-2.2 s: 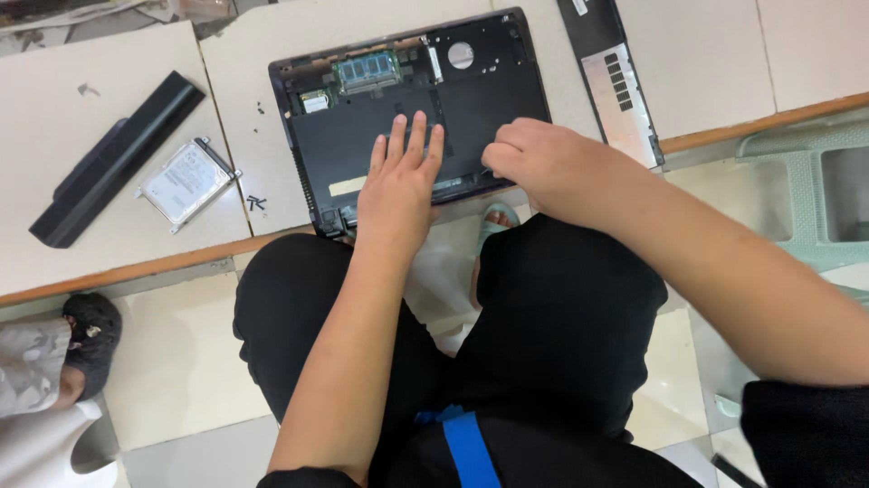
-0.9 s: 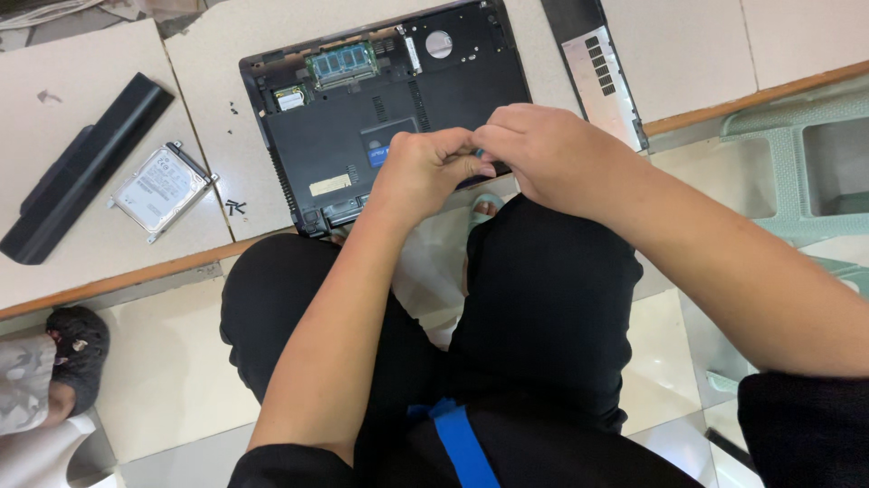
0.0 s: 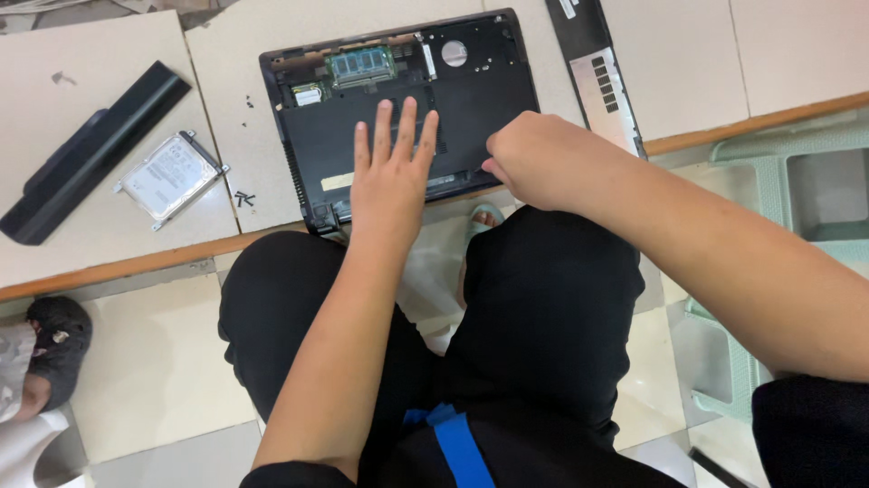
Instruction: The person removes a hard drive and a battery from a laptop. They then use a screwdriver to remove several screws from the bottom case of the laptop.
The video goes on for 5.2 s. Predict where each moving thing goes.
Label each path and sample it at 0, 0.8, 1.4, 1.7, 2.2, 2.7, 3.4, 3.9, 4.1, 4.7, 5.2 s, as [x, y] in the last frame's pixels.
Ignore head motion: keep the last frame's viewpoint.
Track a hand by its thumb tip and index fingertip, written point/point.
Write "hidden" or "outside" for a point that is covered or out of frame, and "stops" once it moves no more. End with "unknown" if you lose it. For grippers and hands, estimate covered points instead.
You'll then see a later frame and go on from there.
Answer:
left hand: [409, 207]/[432, 118] [401, 192]/[435, 116] [404, 192]/[437, 118] [404, 191]/[437, 119] [404, 189]/[436, 117] [404, 189]/[436, 118] [404, 188]/[437, 118] [402, 191]/[437, 120] [401, 191]/[436, 120] [417, 174]/[437, 118] [410, 184]/[437, 117]
right hand: [495, 161]/[517, 171] [475, 155]/[511, 170] [496, 158]/[519, 172] [495, 161]/[509, 169] [494, 154]/[510, 166] [495, 163]/[508, 166] [508, 165]/[512, 173] [504, 160]/[516, 173] [499, 163]/[511, 177] [488, 155]/[496, 156] [502, 160]/[503, 164]

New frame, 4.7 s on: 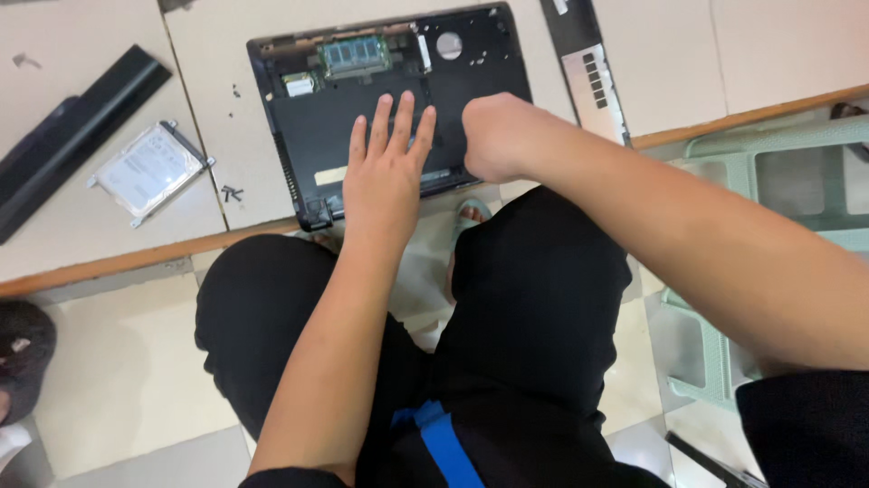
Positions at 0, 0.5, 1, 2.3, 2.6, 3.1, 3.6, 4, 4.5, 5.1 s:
small teal screwdriver with red cap: hidden hidden hidden hidden hidden hidden [486, 132] [488, 133] [488, 152] [497, 145]
left hand: [410, 172]/[430, 115] [402, 181]/[430, 114] [390, 194]/[430, 117] [403, 176]/[429, 113] [403, 180]/[430, 115] [402, 182]/[431, 115] [404, 196]/[429, 114] [407, 210]/[430, 113] stops
right hand: [482, 153]/[489, 154] [499, 157]/[499, 162] [482, 156]/[493, 169] [502, 171]/[508, 176] [509, 161]/[516, 169] [506, 156]/[508, 168] [475, 135]/[473, 124] [469, 144]/[475, 114] [492, 146]/[476, 141] [482, 147]/[484, 131]

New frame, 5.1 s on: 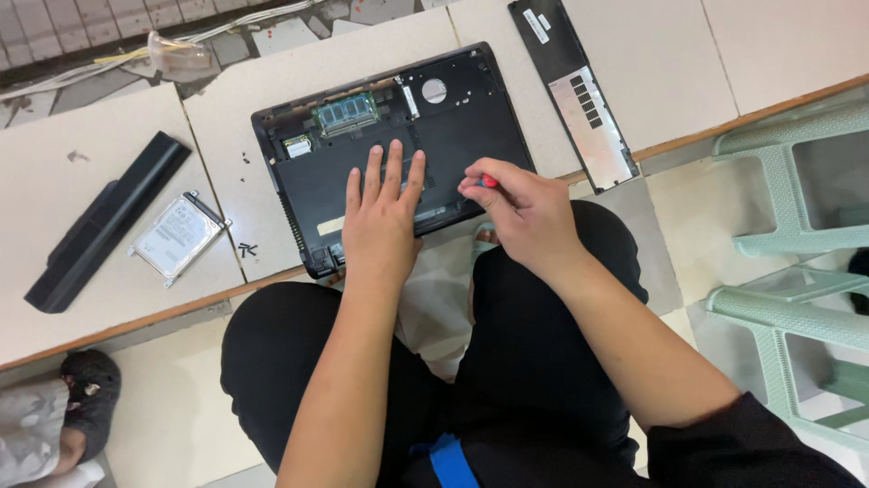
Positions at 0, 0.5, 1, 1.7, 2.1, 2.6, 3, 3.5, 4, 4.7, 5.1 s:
small teal screwdriver with red cap: [481, 183] [481, 187] [455, 185] [369, 215] [370, 215] hidden hidden hidden [332, 230] stops
left hand: [413, 245]/[420, 154] [414, 246]/[421, 155] [229, 247]/[206, 250] [340, 266]/[301, 270] [340, 265]/[309, 266] [315, 262]/[305, 265] [318, 260]/[306, 262] [319, 259]/[308, 261] [307, 281]/[223, 270] [356, 237]/[325, 185] [349, 243]/[325, 186]
right hand: [466, 187]/[466, 172] [479, 183]/[464, 179] [484, 151]/[472, 158] [355, 210]/[369, 211] [359, 208]/[368, 212] [341, 229]/[373, 222] [378, 243]/[386, 245] [358, 240]/[366, 239] [350, 242]/[324, 233] [318, 245]/[303, 226] [316, 253]/[301, 230]

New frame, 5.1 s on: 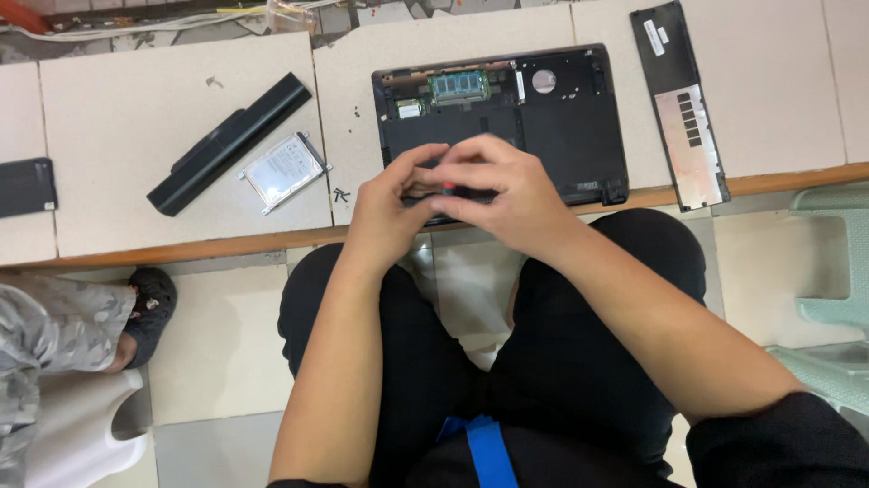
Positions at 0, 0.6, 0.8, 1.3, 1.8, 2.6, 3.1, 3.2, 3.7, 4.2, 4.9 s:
left hand: [450, 204]/[443, 146] [451, 204]/[449, 148] [445, 204]/[435, 145] [452, 204]/[435, 153] [453, 203]/[435, 165] [443, 202]/[420, 132] [318, 178]/[287, 154] [305, 179]/[272, 158] [304, 179]/[272, 159] [314, 179]/[282, 157] [445, 200]/[454, 188]
right hand: [431, 203]/[427, 177] [455, 196]/[437, 163] [436, 204]/[423, 172] [429, 203]/[422, 186] [430, 196]/[423, 178] [437, 190]/[430, 162] [446, 181]/[433, 164] [451, 181]/[433, 161] [432, 194]/[430, 162] [440, 184]/[435, 171] [444, 181]/[416, 180]

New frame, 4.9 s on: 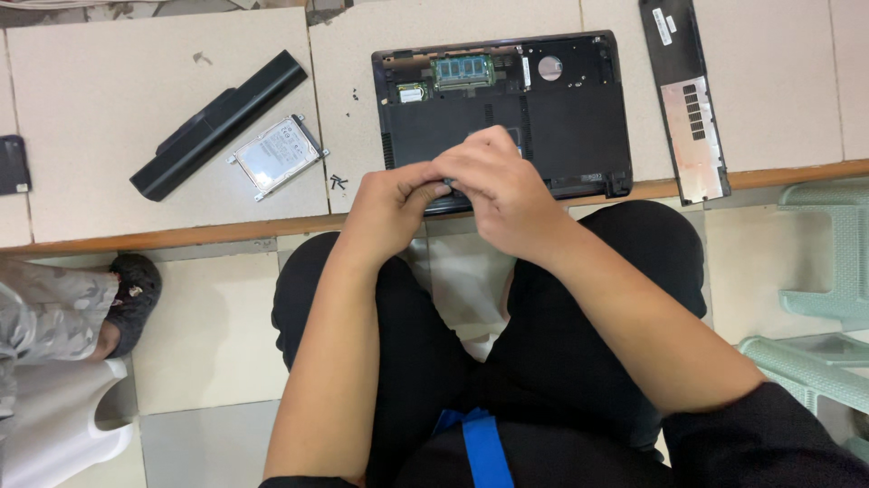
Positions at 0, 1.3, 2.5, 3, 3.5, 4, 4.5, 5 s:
small teal screwdriver with red cap: [447, 182] [451, 178] [458, 169] stops
left hand: [448, 189]/[459, 177] [454, 194]/[453, 181] [477, 200]/[470, 167] [476, 206]/[469, 163] [463, 188]/[468, 171] stops
right hand: [451, 170]/[422, 168] [453, 178]/[429, 164] [452, 175]/[452, 151] [449, 174]/[443, 154] [457, 177]/[448, 149] [457, 178]/[451, 141] [455, 175]/[438, 166] [448, 184]/[447, 161]

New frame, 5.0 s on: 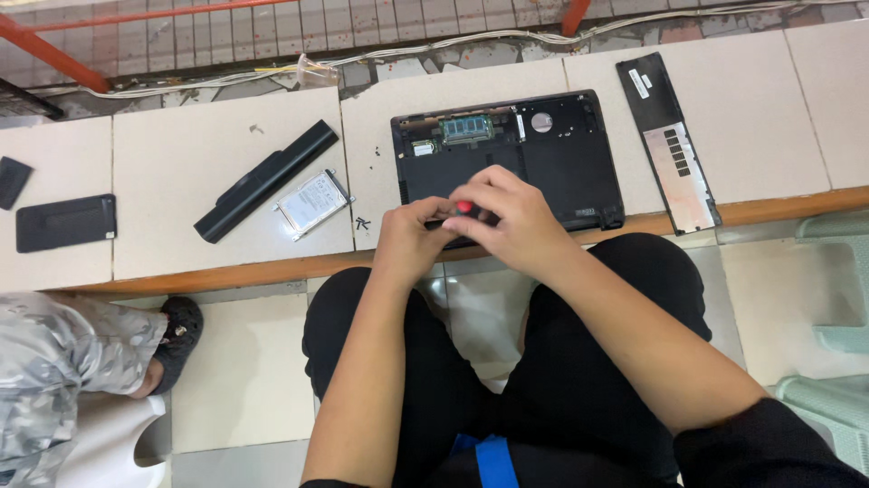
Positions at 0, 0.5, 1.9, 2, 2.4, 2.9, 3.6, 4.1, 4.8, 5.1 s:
left hand: [468, 228]/[461, 214] [464, 228]/[457, 213] [470, 230]/[464, 214] [467, 230]/[456, 211] [462, 230]/[464, 214] [459, 226]/[453, 214] [449, 240]/[450, 231] [452, 232]/[450, 231] [463, 225]/[465, 205] [464, 225]/[463, 208]
right hand: [452, 221]/[450, 202] [451, 223]/[439, 200] [462, 217]/[442, 196] [452, 229]/[442, 191] [458, 218]/[442, 196] [450, 219]/[440, 199] [456, 215]/[438, 200] [477, 190]/[456, 176] [462, 202]/[452, 197] [458, 204]/[447, 199]

